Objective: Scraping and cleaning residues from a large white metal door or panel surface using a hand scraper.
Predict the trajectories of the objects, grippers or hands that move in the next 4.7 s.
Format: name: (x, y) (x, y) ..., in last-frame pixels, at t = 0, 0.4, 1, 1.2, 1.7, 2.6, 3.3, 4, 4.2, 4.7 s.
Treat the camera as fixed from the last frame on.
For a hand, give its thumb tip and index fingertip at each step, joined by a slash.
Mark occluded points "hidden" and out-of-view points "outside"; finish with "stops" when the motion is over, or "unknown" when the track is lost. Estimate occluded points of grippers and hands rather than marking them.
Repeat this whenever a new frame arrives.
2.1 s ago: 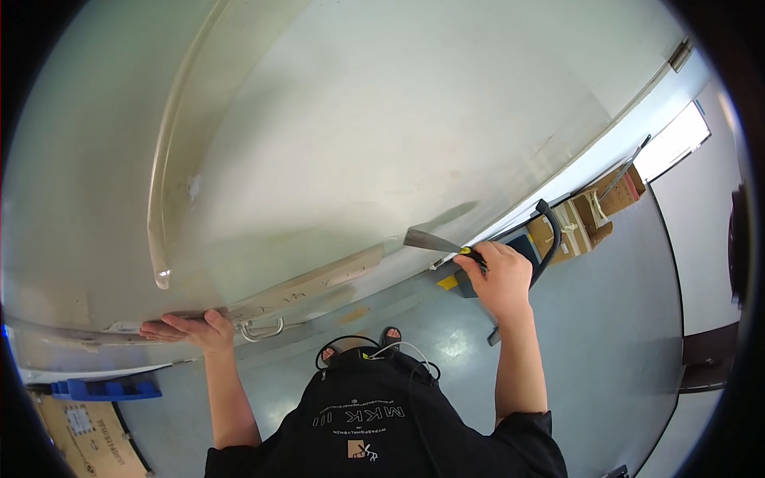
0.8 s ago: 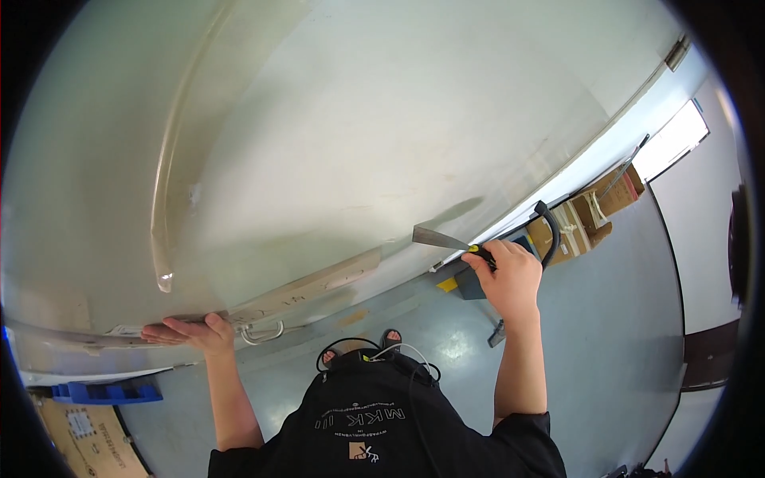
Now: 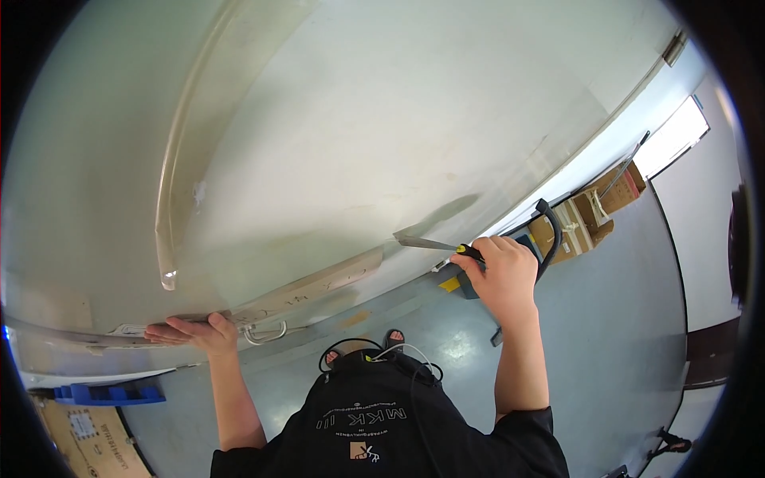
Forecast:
metal scraper with black and yellow handle: (451, 247) (458, 246) (454, 247) (447, 250) (449, 251) (440, 256) (433, 259) (442, 270) (440, 265) (426, 262)
right hand: (456, 255)/(479, 256) (461, 256)/(484, 256) (459, 259)/(480, 255) (455, 261)/(474, 257) (455, 259)/(474, 259) (441, 266)/(457, 265) (437, 270)/(450, 265) (457, 279)/(458, 268) (456, 273)/(457, 263) (449, 275)/(447, 264)

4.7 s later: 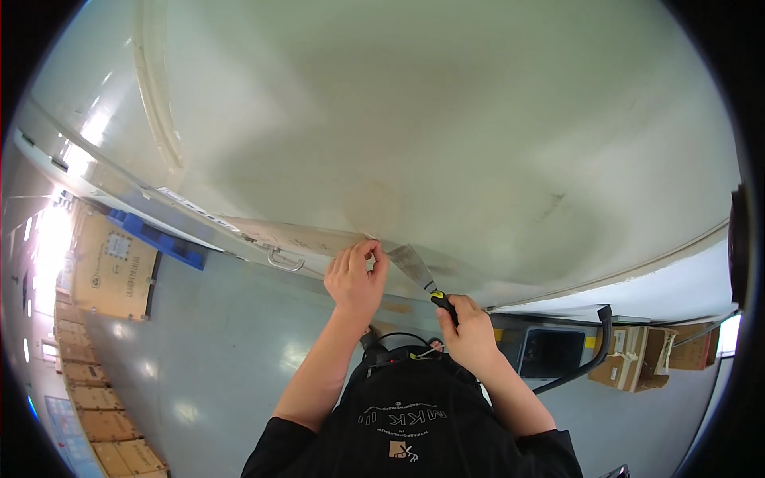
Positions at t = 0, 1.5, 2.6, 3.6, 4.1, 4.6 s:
right hand: (441, 313)/(448, 302) (430, 301)/(438, 292) (433, 301)/(441, 295) (432, 297)/(442, 293) (437, 302)/(447, 296) (431, 298)/(441, 293)

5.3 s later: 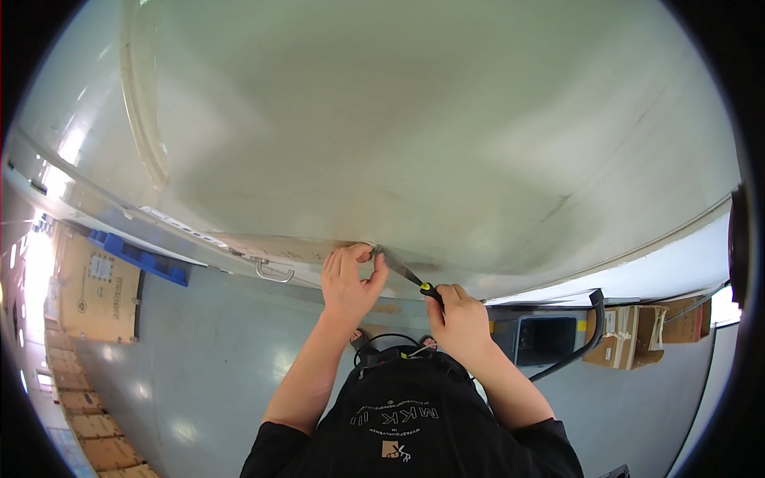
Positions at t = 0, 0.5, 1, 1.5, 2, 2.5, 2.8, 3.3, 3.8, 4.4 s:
metal scraper with black and yellow handle: (418, 282) (428, 284) (422, 282) (420, 279) (426, 280) (424, 278) (424, 277) (427, 278) (441, 290) (437, 286)
right hand: (430, 301)/(439, 295) (439, 302)/(446, 297) (433, 301)/(442, 296) (432, 298)/(441, 291) (439, 299)/(446, 294) (438, 297)/(445, 290) (439, 296)/(447, 290) (442, 296)/(450, 290) (453, 307)/(460, 301) (448, 307)/(457, 300)

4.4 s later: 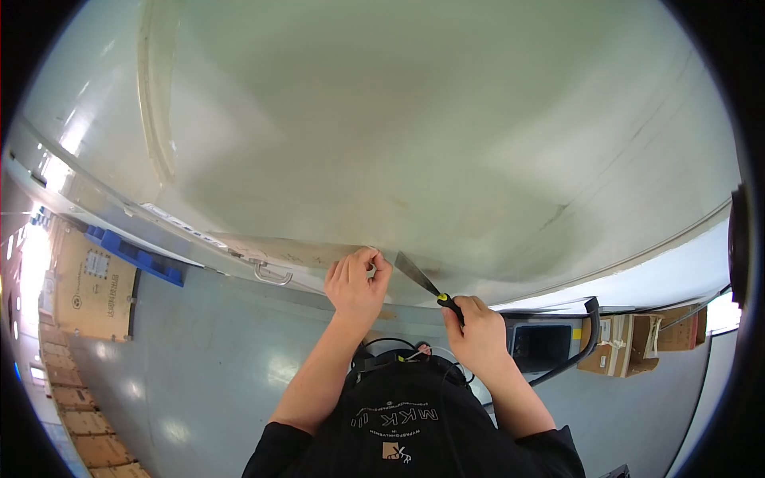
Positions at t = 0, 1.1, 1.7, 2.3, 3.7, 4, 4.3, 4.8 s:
metal scraper with black and yellow handle: (436, 293) (426, 283) (426, 282) (423, 279) (431, 282) stops
right hand: (447, 313)/(455, 306) (441, 302)/(450, 296) (441, 301)/(450, 295) (439, 298)/(450, 295) (447, 302)/(456, 298) stops

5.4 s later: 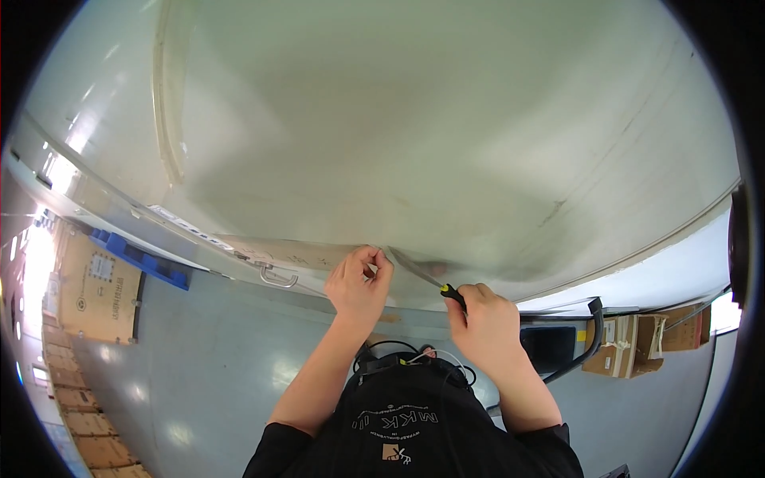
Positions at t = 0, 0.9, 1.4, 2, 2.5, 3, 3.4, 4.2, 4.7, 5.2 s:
metal scraper with black and yellow handle: (438, 283) (443, 285) (431, 279) (438, 284) (440, 290) (444, 323) (439, 304) (442, 318) (437, 296) (434, 294)
left hand: (378, 255)/(373, 255) (380, 255)/(373, 256) (378, 255)/(371, 256) (331, 295)/(331, 285) (226, 263)/(198, 252) (201, 228)/(168, 211) (204, 230)/(169, 213) (211, 230)/(176, 211) (206, 226)/(172, 209) (204, 226)/(171, 209)
right hand: (454, 304)/(463, 300) (458, 306)/(467, 301) (447, 298)/(460, 298) (452, 302)/(462, 297) (449, 307)/(457, 302) (438, 332)/(446, 332) (439, 314)/(449, 315) (438, 323)/(449, 331) (435, 297)/(447, 303) (432, 294)/(445, 300)

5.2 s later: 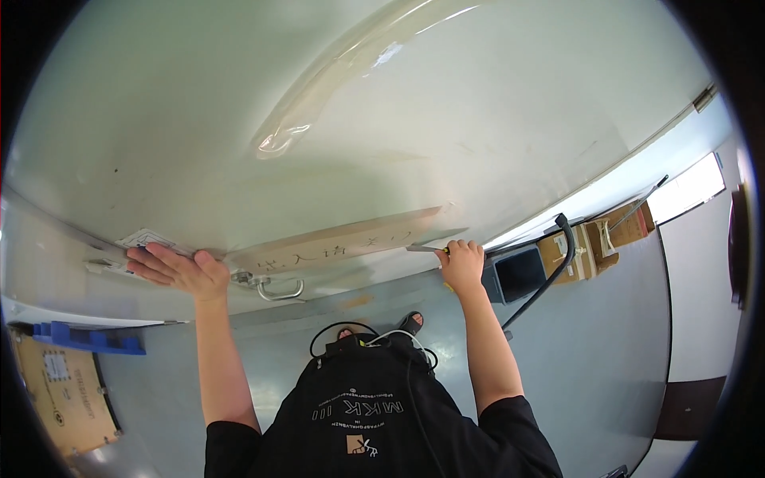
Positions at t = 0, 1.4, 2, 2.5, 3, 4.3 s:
metal scraper with black and yellow handle: (439, 251) (447, 238) (441, 237) stops
right hand: (438, 251)/(450, 253) (463, 245)/(474, 227) (451, 233)/(464, 226) stops

